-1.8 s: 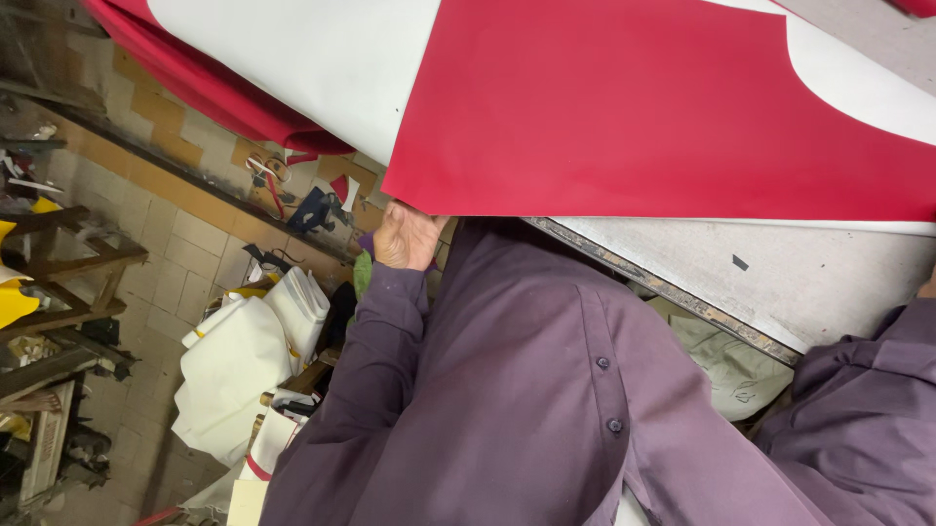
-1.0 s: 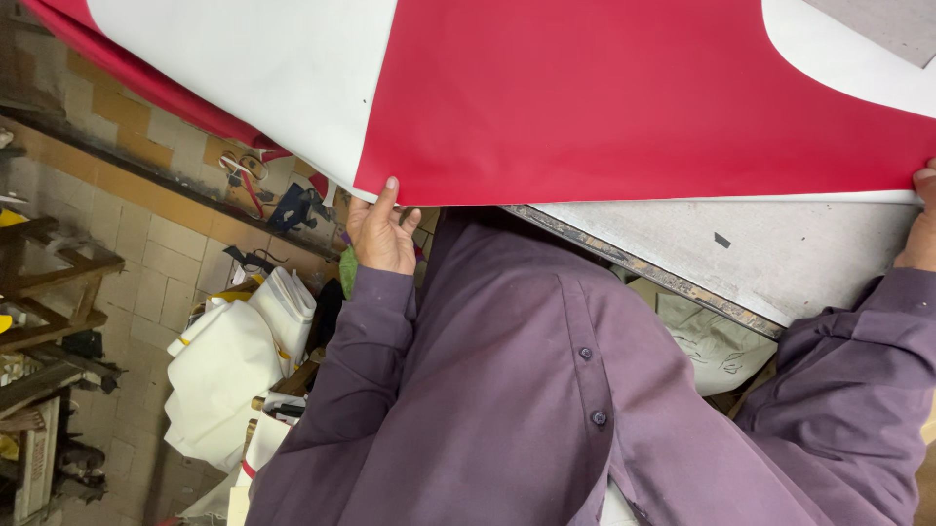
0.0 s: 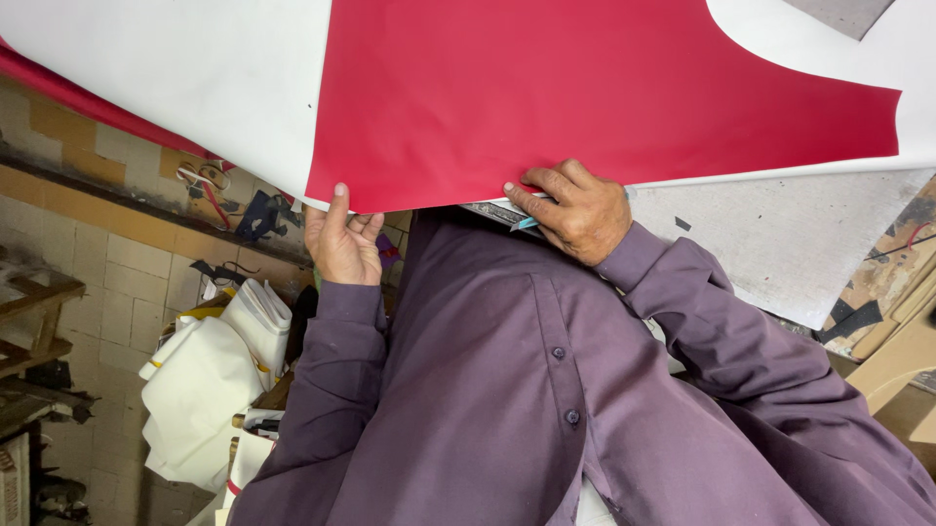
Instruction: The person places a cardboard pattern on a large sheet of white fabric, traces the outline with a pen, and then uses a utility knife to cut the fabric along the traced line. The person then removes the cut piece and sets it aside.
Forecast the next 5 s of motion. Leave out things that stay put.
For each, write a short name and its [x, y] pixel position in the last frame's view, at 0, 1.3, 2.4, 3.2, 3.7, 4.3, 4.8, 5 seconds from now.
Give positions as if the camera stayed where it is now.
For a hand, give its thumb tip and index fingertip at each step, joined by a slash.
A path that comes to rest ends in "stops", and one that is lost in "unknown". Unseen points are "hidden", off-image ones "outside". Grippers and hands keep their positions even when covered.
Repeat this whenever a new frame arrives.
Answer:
red cut fabric panel: [538, 91] [501, 88] [501, 88] [501, 88] [501, 88] [501, 88] [501, 88] [493, 32]
large white fabric sheet with red reverse: [197, 73] outside outside outside outside outside outside outside
light blue utility knife: [532, 221] hidden outside outside outside outside outside outside
left hand: [338, 187]/[336, 170] outside outside outside outside outside unknown

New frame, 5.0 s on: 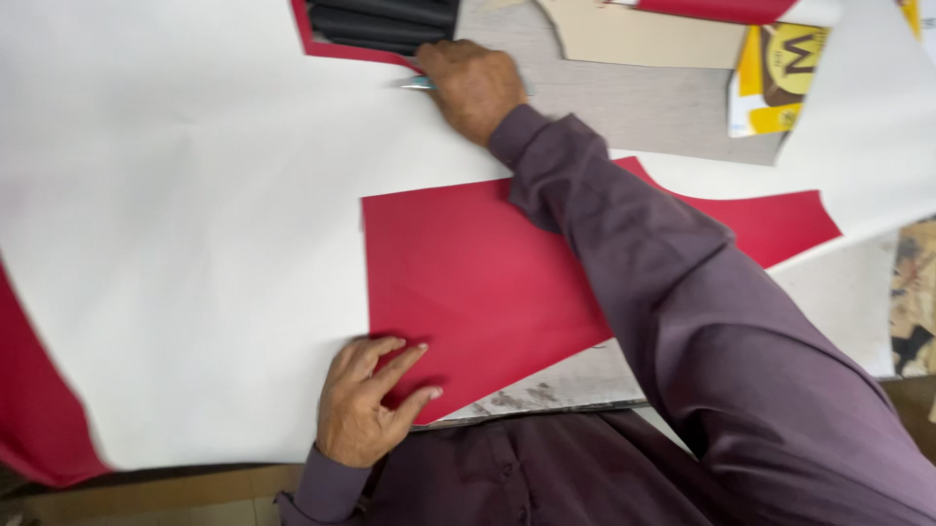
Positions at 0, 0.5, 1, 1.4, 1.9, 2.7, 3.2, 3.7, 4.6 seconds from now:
red cut fabric panel: [526, 278] [516, 251] [557, 258] [553, 262] [564, 269] [551, 275] [553, 278] [560, 277] [586, 268]
large white fabric sheet with red reverse: [205, 234] [277, 407] stops
light blue utility knife: [423, 83] [645, 268] [775, 304] [684, 336] [662, 339] [588, 352] [573, 350] [567, 358] [773, 259]
left hand: [431, 383]/[412, 341] [443, 401]/[422, 357] [446, 396]/[447, 370] [464, 382]/[485, 362] [472, 385]/[485, 363] [431, 403]/[431, 392] [427, 397]/[431, 385] [462, 386]/[443, 376] [458, 365]/[409, 326]
right hand: [421, 77]/[419, 52] [644, 254]/[642, 236] [728, 289]/[741, 265] [656, 311]/[649, 306] [630, 326]/[633, 314] [571, 348]/[560, 345] [557, 351]/[549, 343] [558, 353]/[549, 347] [736, 257]/[779, 229]

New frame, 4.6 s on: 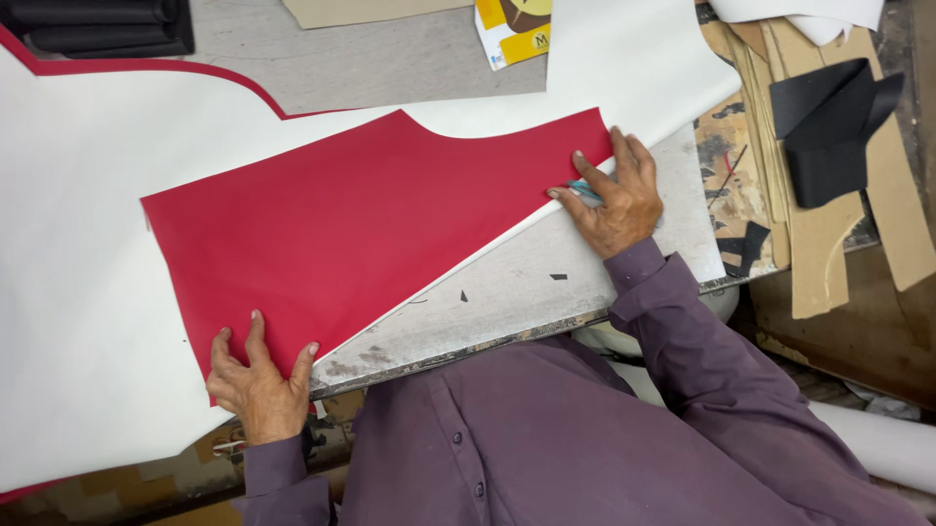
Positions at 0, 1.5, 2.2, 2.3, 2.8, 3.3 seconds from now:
red cut fabric panel: [358, 226] [376, 204] [375, 194] [368, 198] [358, 201] [360, 201]
light blue utility knife: [582, 188] [643, 139] [628, 145] [606, 156] [576, 168] [579, 168]
left hand: [316, 348]/[258, 319] [508, 244]/[474, 162] [502, 244]/[482, 171] [500, 246]/[479, 170] [580, 432]/[616, 387] [571, 464]/[610, 465]
right hand: [550, 194]/[578, 158] [605, 151]/[618, 133] [604, 154]/[611, 143] [591, 159]/[594, 142] [540, 190]/[560, 166] [541, 193]/[561, 170]

